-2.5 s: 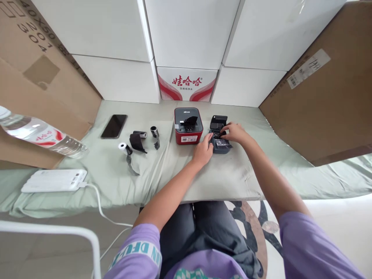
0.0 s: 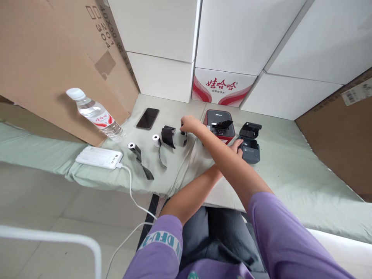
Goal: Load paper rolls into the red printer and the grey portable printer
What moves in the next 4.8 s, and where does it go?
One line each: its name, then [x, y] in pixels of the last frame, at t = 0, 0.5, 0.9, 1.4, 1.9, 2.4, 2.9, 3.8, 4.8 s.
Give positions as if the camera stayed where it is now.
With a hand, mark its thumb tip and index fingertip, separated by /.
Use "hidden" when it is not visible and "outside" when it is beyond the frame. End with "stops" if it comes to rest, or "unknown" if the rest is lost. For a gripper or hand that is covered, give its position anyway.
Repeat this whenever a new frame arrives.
thin dark paper roll: [184, 132] [194, 129] [240, 145] [252, 140] [252, 141] [251, 143] hidden hidden hidden
right hand: [183, 130]/[182, 128] [193, 127]/[194, 123] [240, 146]/[241, 139] [254, 143]/[252, 138] [252, 144]/[249, 138] [260, 129]/[257, 127] [253, 142]/[251, 138] [252, 145]/[253, 136] [241, 146]/[265, 137]

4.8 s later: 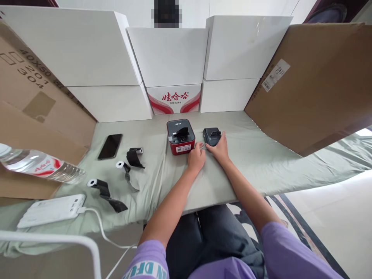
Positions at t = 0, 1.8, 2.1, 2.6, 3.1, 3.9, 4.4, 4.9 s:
white paper roll with wide black tail: [135, 155] [135, 155] [135, 155] [135, 155] [135, 155] [132, 153] [139, 129] [156, 130]
small black paper roll with white end: [182, 132] [182, 132] [181, 133] [177, 129] [145, 145] [147, 147] stops
left hand: [202, 150]/[203, 144] [206, 152]/[207, 153] stops
right hand: [205, 144]/[222, 130] [189, 119]/[185, 121] [182, 131]/[177, 132] [179, 130]/[179, 131] [145, 141]/[141, 139] [138, 153]/[136, 151] [149, 132]/[143, 123] unknown

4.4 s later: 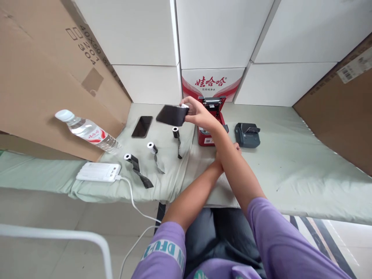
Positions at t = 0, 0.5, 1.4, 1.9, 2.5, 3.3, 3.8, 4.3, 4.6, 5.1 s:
white paper roll with wide black tail: [176, 113] [191, 118] [208, 123] [212, 127] [212, 129] [216, 119] stops

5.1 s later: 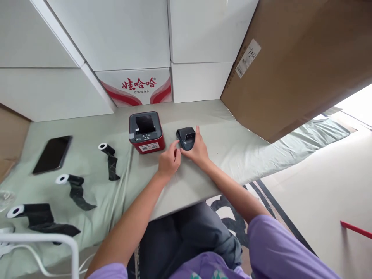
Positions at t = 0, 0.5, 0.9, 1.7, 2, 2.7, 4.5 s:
thin dark paper roll: hidden hidden hidden hidden [188, 138] hidden [80, 157]
right hand: [182, 149]/[198, 125] [182, 151]/[200, 128] [182, 150]/[197, 130] [208, 117]/[201, 118] [197, 123]/[193, 124] [192, 127]/[194, 128] [84, 157]/[77, 154]

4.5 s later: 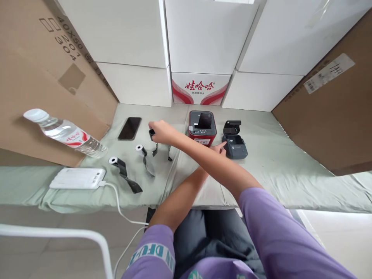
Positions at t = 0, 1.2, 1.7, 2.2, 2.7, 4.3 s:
white paper roll with grey tail: [142, 151] [225, 138] [240, 134] [233, 136] [231, 140] hidden
right hand: [155, 136]/[151, 133] [225, 142]/[222, 135] [245, 138]/[238, 129] [237, 138]/[229, 133] [236, 137]/[231, 132] [238, 155]/[243, 143]

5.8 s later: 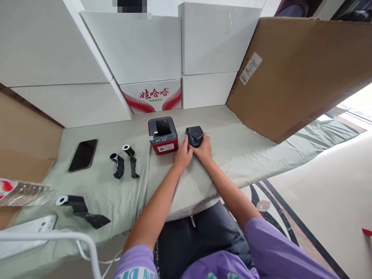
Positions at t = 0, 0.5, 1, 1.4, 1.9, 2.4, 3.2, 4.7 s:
white paper roll with grey tail: hidden hidden hidden hidden hidden hidden [193, 132] [83, 170]
right hand: [189, 145]/[202, 132] [188, 145]/[204, 131] [188, 145]/[204, 131] [188, 144]/[200, 133] [191, 148]/[200, 132] [206, 126]/[199, 130] [198, 120]/[198, 114] [84, 164]/[75, 161]

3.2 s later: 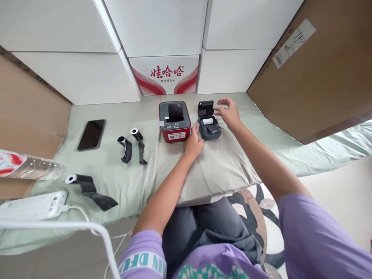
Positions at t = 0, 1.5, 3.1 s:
white paper roll with grey tail: [208, 122] [90, 153] [94, 162]
small black paper roll with white end: [137, 136] [137, 136] [199, 130]
right hand: [215, 108]/[217, 101] [90, 146]/[82, 141] [199, 130]/[198, 120]

